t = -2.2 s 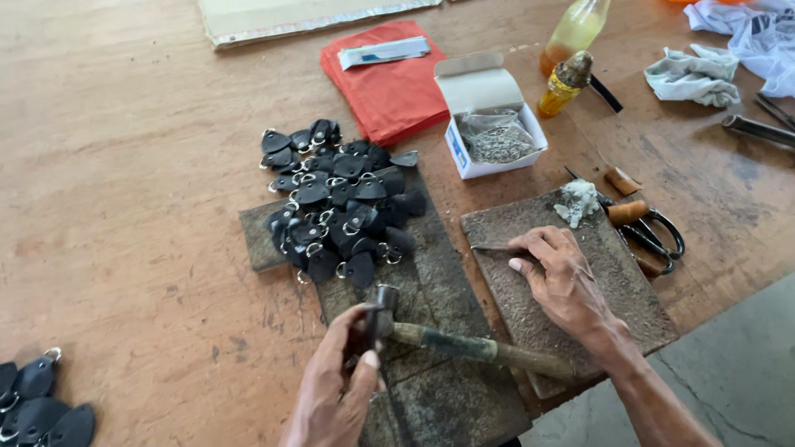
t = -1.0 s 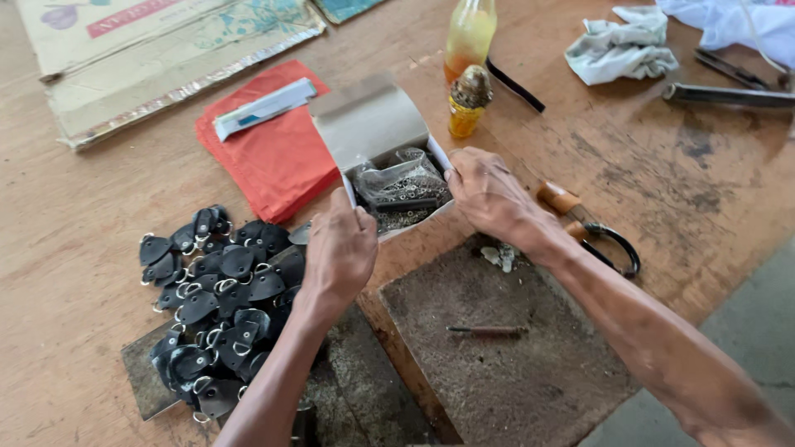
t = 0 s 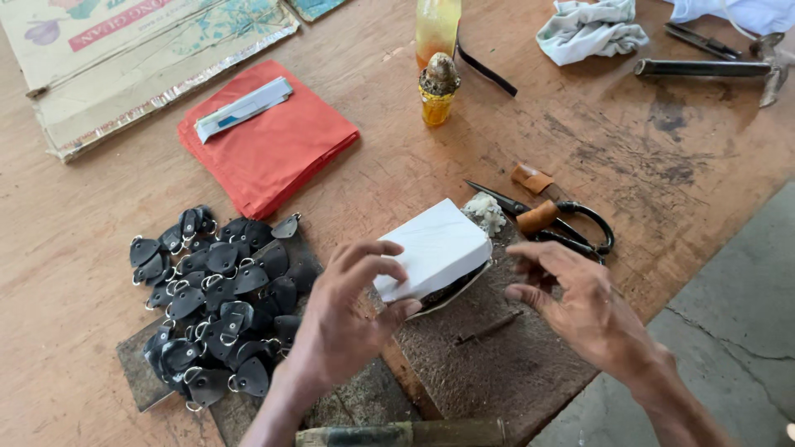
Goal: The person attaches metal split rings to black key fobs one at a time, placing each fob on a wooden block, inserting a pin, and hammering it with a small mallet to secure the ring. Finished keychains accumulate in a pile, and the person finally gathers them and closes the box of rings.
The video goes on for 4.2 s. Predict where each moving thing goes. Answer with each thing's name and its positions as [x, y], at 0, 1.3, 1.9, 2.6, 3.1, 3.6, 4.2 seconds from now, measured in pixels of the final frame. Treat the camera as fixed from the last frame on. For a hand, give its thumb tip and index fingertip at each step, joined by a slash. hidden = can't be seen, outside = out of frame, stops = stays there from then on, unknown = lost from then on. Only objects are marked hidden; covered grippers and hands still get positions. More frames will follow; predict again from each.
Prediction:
white cardboard box of rivets: [431, 255] [440, 257] [462, 234] stops
black-handled scissors: [553, 225] [553, 225] [553, 225] [553, 225] [547, 219] [621, 210] [529, 312]
brown leather finger sleeve: [537, 217] [537, 217] [537, 217] [559, 192] [565, 229] [677, 242] [567, 318]
brown leather finger sleeve: [532, 178] [532, 178] [532, 178] [541, 179] [549, 211] [650, 212] [554, 292]
left hand: [415, 306]/[403, 282] [437, 308]/[426, 279] [470, 374]/[444, 344] [471, 427]/[459, 406] outside/[477, 386] [520, 425]/[493, 341] [548, 409]/[480, 333]
right hand: [511, 298]/[502, 262] [493, 302]/[477, 292] [551, 237]/[552, 205] [539, 201]/[555, 205] [547, 239]/[553, 217] [633, 244]/[647, 237] [550, 327]/[565, 317]

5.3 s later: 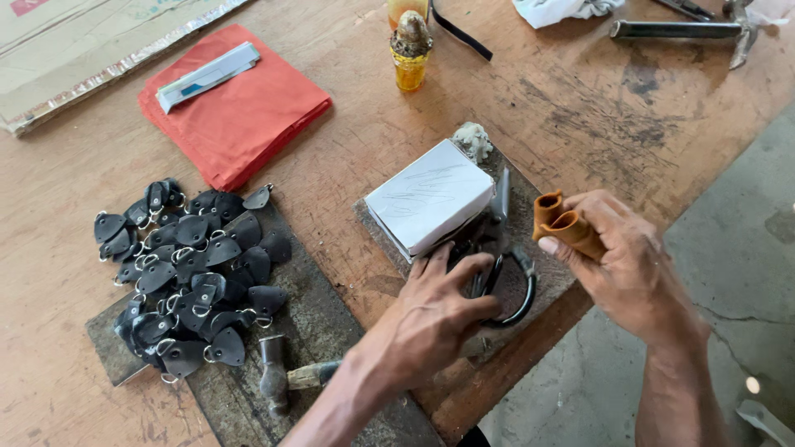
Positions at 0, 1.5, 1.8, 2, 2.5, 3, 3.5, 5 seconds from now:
ball-peen hammer with wooden handle: [333, 370] [394, 383] [397, 406] [431, 372] [594, 173] [526, 198] [573, 153] hidden
black-handled scissors: [497, 267] [448, 282] stops
brown leather finger sleeve: [576, 233] [453, 256] [464, 256] stops
brown leather finger sleeve: [548, 212] hidden hidden [500, 282] [500, 282] [500, 282] [500, 282] hidden
square brown work slab: [472, 242] [472, 242] [472, 242] [472, 242] [472, 242] [473, 260] [516, 214] [460, 224]
left hand: [468, 322]/[504, 311] [404, 393]/[420, 366] [437, 410]/[433, 385] [488, 389]/[481, 356] [424, 332]/[376, 267] [432, 338]/[384, 272] [499, 290]/[430, 237] [291, 339]/[193, 287]
right hand: [546, 246]/[554, 221] [470, 282]/[451, 256] [481, 280]/[467, 246] [505, 411]/[487, 327] [573, 221]/[581, 187] [534, 256]/[542, 200] [580, 205]/[582, 163] [295, 331]/[252, 221]

